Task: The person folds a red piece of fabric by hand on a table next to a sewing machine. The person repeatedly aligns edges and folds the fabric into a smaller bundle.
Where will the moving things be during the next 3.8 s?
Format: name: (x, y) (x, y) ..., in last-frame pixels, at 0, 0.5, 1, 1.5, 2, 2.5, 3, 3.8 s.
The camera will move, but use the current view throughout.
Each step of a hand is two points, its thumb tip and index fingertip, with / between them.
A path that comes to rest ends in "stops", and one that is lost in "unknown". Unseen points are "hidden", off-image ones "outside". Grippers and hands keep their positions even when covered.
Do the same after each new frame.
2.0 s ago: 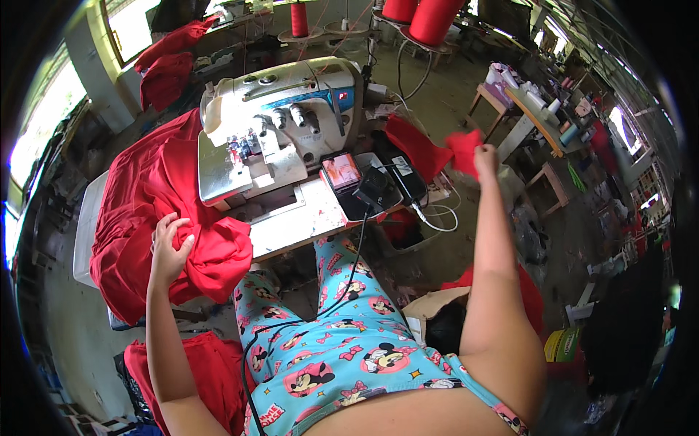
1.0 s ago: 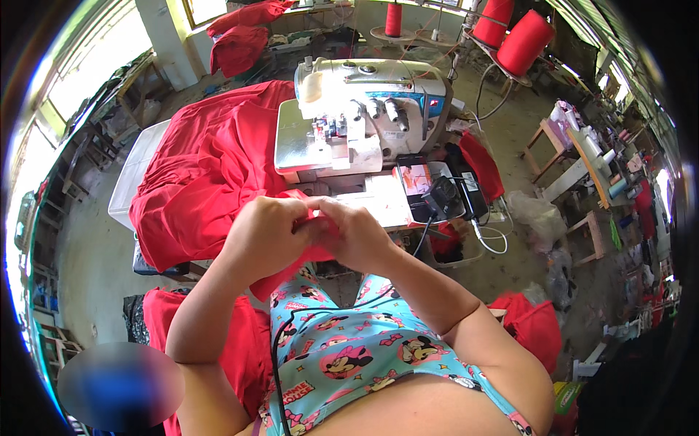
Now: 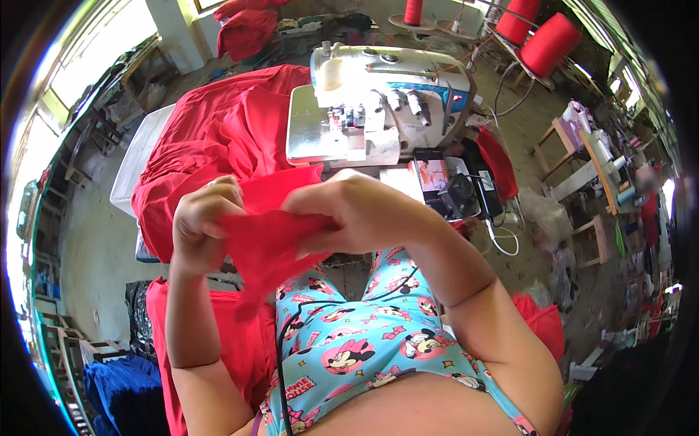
small red fabric sleeve piece: (273, 231) (292, 245) (298, 233) (302, 235) (298, 231) (266, 231) (275, 230) (274, 226)
red shirt: (235, 147) (223, 169) (228, 169) (230, 173) (231, 168) (208, 169) (197, 183) (213, 174)
left hand: (249, 237)/(245, 228) (268, 208)/(260, 205) (282, 203)/(271, 201) (283, 203)/(272, 200) (282, 200)/(275, 196) (221, 230)/(220, 218) (238, 220)/(229, 227) (232, 207)/(232, 203)
right hand: (301, 251)/(305, 224) (309, 210)/(314, 200) (304, 192)/(301, 181) (290, 203)/(300, 196) (293, 196)/(299, 193) (248, 198)/(243, 190) (241, 204)/(235, 194) (248, 193)/(247, 183)

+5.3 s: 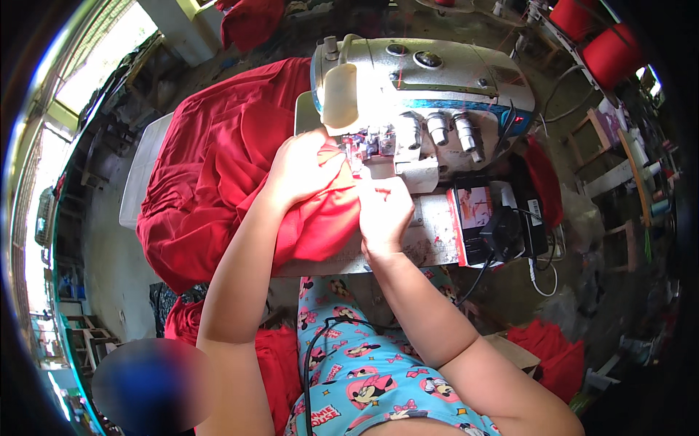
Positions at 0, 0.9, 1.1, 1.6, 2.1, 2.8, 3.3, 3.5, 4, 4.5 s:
small red fabric sleeve piece: (325, 213) (323, 207) (325, 201) (327, 198) (324, 182) (325, 193) (332, 190) (301, 171) (301, 168) (304, 176)
red shirt: (240, 191) (243, 182) (241, 177) (234, 181) (223, 213) (222, 215) (228, 208) (228, 208) stops
left hand: (338, 155)/(331, 143) (344, 147)/(332, 136) (344, 145)/(338, 133) (344, 142)/(345, 127) (306, 206)/(306, 200) (303, 156)/(318, 138) (329, 178)/(330, 172) (333, 181)/(340, 176) (333, 180)/(339, 165) (330, 208)/(321, 202)
right hand: (362, 178)/(367, 188) (361, 173)/(365, 180) (366, 172)/(369, 178) (371, 172)/(374, 172) (398, 202)/(388, 187) (356, 196)/(350, 189) (394, 200)/(382, 195) (361, 180)/(352, 178) (372, 175)/(358, 158) (370, 157)/(357, 146)

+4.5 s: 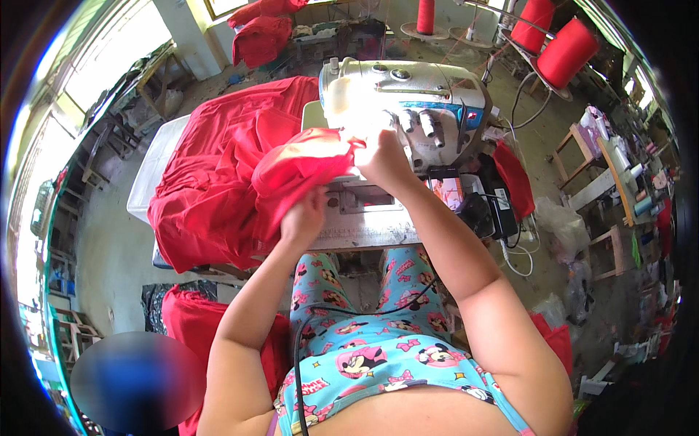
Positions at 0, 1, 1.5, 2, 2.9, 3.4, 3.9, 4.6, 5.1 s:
small red fabric sleeve piece: (306, 166) (320, 155) (314, 153) (311, 158) (345, 190) (354, 190) (332, 174) (330, 206) (321, 205)
red shirt: (246, 185) (243, 194) (268, 187) (260, 174) (271, 195) (279, 196) (271, 156) (260, 210) (255, 220)
left hand: (325, 196)/(318, 192) (302, 156)/(303, 151) (297, 126)/(302, 125) (313, 194)/(304, 167) (302, 168)/(301, 150) (304, 180)/(291, 166) (313, 223)/(300, 215) (323, 219)/(327, 204) (309, 210)/(311, 191)
right hand: (358, 148)/(349, 141) (372, 175)/(363, 164) (338, 155)/(337, 141) (325, 155)/(336, 134) (344, 205)/(349, 206) (357, 187)/(352, 190) (328, 216)/(321, 212) (365, 200)/(358, 191) (351, 214)/(353, 199)

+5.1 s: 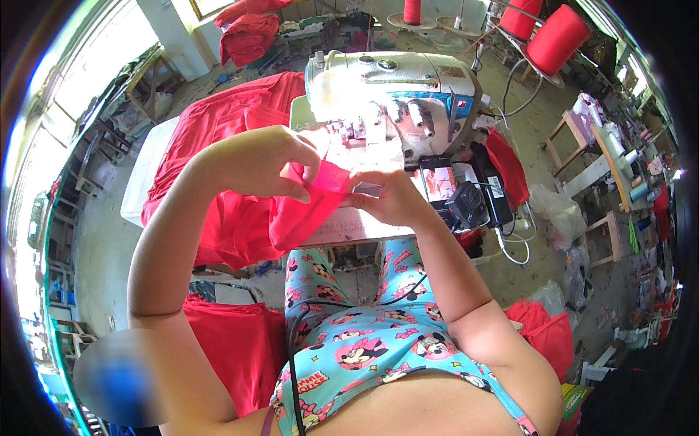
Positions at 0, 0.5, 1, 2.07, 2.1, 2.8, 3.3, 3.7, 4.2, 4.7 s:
small red fabric sleeve piece: (311, 198) (310, 209) (297, 224) (286, 166) (285, 165) (297, 152) (303, 164) (299, 138) (297, 164) hidden
red shirt: (246, 216) (249, 221) (227, 192) (248, 189) (247, 190) (254, 184) (249, 185) (247, 178) (257, 188) (236, 185)
left hand: (300, 203)/(301, 184) (306, 198)/(298, 179) (330, 183)/(314, 183) (327, 126)/(300, 130) (328, 123)/(301, 126) (337, 111)/(313, 110) (337, 234)/(338, 220) (340, 170)/(336, 169) (337, 199)/(336, 196) (317, 181)/(314, 170)
right hand: (342, 206)/(344, 191) (353, 203)/(362, 197) (349, 174)/(349, 167) (347, 155)/(349, 147) (348, 156)/(350, 148) (346, 154)/(346, 142) (348, 225)/(339, 208) (350, 175)/(339, 162) (308, 229)/(307, 205) (335, 217)/(329, 192)

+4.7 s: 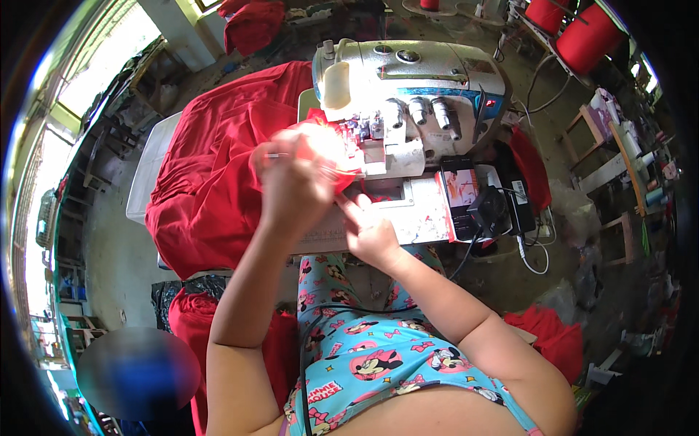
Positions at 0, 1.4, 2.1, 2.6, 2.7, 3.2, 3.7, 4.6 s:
red shirt: (240, 191) (260, 194) (246, 190) (261, 212) (263, 217) (274, 187) (271, 168) (254, 167)
left hand: (328, 185)/(324, 172) (325, 271)/(328, 269) (306, 247)/(303, 238) (309, 167)/(294, 168) (307, 169)/(291, 171) (357, 261)/(349, 261) (353, 174)/(350, 170) (316, 180)/(320, 173)
right hand: (348, 222)/(342, 196) (300, 215)/(298, 204) (330, 224)/(331, 221) (355, 162)/(347, 153) (353, 163)/(345, 155) (369, 234)/(357, 225) (352, 206)/(364, 189) (353, 167)/(345, 160)

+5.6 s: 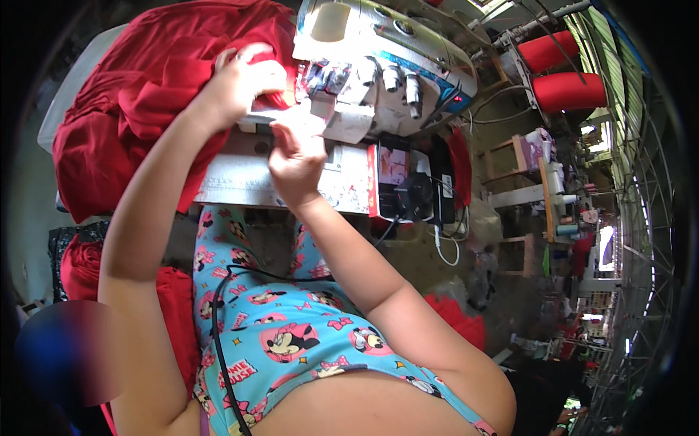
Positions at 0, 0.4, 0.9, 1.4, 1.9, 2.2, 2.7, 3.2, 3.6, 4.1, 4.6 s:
red shirt: (175, 98) (172, 124) (184, 153) (202, 149) (207, 158) (193, 180) (189, 202) (197, 187) (219, 166) (237, 175) (248, 163)
left hand: (265, 91)/(279, 84) (244, 108)/(245, 102) (114, 116)/(106, 145) (210, 245)/(196, 246) (231, 234)/(212, 227) (157, 211)/(150, 206) (133, 220)/(139, 190) (135, 223)/(144, 191) (169, 112)/(171, 111) (194, 142)/(204, 126) (192, 137)/(207, 103)
right hand: (284, 139)/(278, 126) (200, 223)/(187, 209) (213, 176)/(204, 159) (245, 139)/(239, 134) (217, 193)/(218, 182) (225, 156)/(218, 154) (204, 188)/(237, 153) (261, 169)/(237, 144) (246, 117)/(240, 114) (234, 155)/(241, 139) (498, 142)/(494, 139)

